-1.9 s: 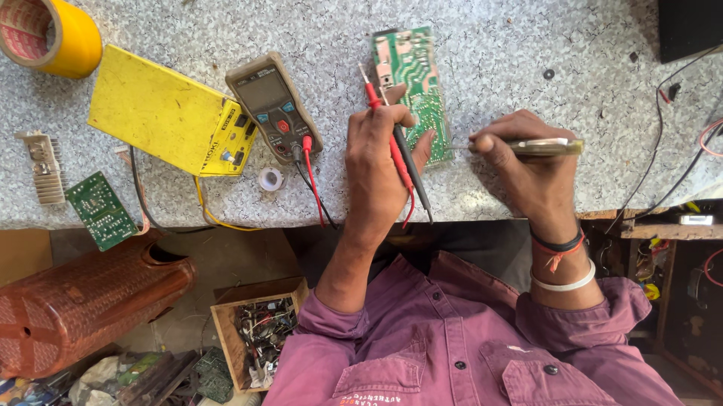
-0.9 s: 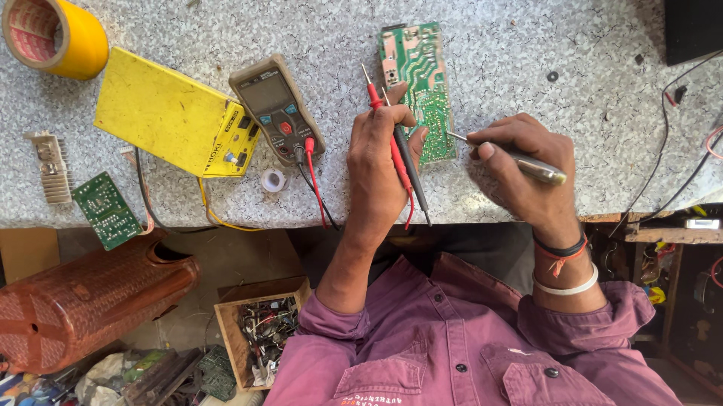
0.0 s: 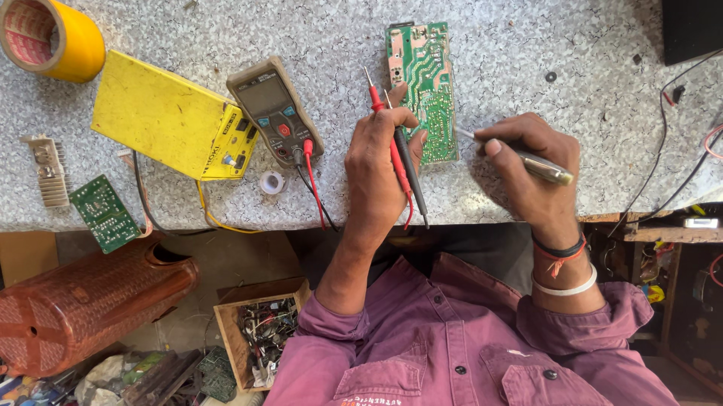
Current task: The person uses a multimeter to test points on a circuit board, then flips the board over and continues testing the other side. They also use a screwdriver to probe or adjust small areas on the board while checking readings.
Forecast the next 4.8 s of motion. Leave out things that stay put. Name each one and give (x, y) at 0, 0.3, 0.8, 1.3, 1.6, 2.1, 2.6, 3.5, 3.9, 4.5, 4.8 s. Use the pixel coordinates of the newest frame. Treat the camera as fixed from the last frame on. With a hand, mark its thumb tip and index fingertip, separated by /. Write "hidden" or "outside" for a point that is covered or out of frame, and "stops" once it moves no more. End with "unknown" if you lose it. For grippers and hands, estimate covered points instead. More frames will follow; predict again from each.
long green circuit board: (424, 94) (423, 94) (423, 92) (431, 88) (433, 90) (434, 90) (439, 87) (457, 32) stops
clear-handled tester screwdriver: (517, 157) (511, 156) (506, 159) (505, 166) (504, 167) (508, 166) (522, 160) (498, 132) (490, 125) (488, 133) (500, 130)
left hand: (425, 136)/(409, 120) (425, 134)/(409, 118) (422, 131)/(405, 115) (424, 129)/(405, 116) (425, 127)/(408, 115) (428, 130)/(407, 117) (433, 131)/(410, 122) (435, 134)/(413, 106) stops
right hand: (491, 143)/(484, 134) (486, 144)/(481, 133) (479, 152)/(476, 138) (479, 163)/(476, 145) (475, 163)/(471, 148) (479, 160)/(476, 148) (500, 151)/(491, 142) (458, 138)/(489, 81) (450, 138)/(483, 83) (455, 146)/(479, 85) (469, 132)/(504, 103)

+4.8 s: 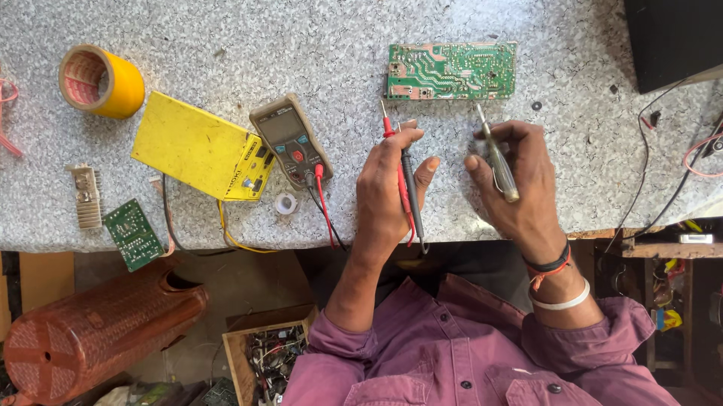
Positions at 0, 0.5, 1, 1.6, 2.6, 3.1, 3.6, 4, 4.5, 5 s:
long green circuit board: (451, 72) (451, 72) (440, 88) (432, 100) (447, 112) (448, 112) (445, 109) (445, 109) (449, 112) (449, 114)
clear-handled tester screwdriver: (495, 156) (506, 146) (497, 167) (512, 168) (497, 179) (515, 172) (525, 172) (509, 169) (502, 174) (513, 171)
right hand: (467, 158)/(497, 132) (485, 147)/(498, 114) (477, 166)/(480, 139) (490, 159)/(490, 137) (478, 176)/(471, 158) (500, 168)/(491, 159) (511, 166)/(498, 157) (495, 161)/(486, 152) (489, 172)/(478, 159) (495, 162)/(486, 151)

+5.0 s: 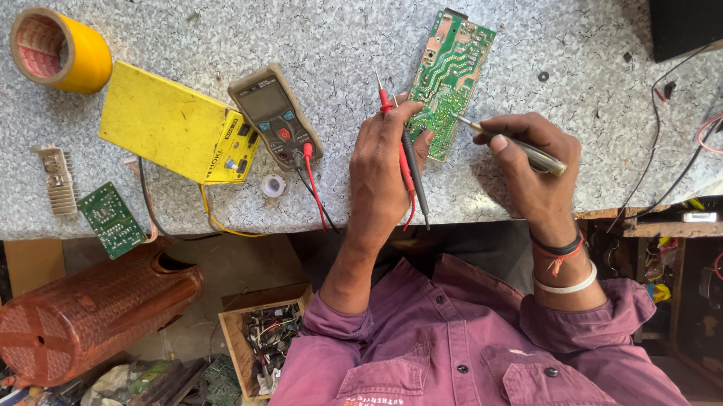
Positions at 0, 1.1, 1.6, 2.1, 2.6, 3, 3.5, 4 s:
clear-handled tester screwdriver: (515, 147) (496, 155) (495, 157) (487, 167) (503, 152) (517, 134) (507, 147) (501, 149)
left hand: (432, 135)/(415, 103) (439, 143)/(420, 103) (438, 142)/(419, 104) (428, 147)/(422, 108) (426, 149)/(420, 109) (424, 149)/(418, 107) (412, 141)/(415, 103) (413, 143)/(416, 105)
right hand: (496, 137)/(487, 126) (476, 155)/(469, 139) (474, 162)/(466, 143) (476, 176)/(459, 154) (484, 156)/(474, 135) (500, 128)/(494, 112) (490, 143)/(487, 125) (484, 148)/(480, 127)

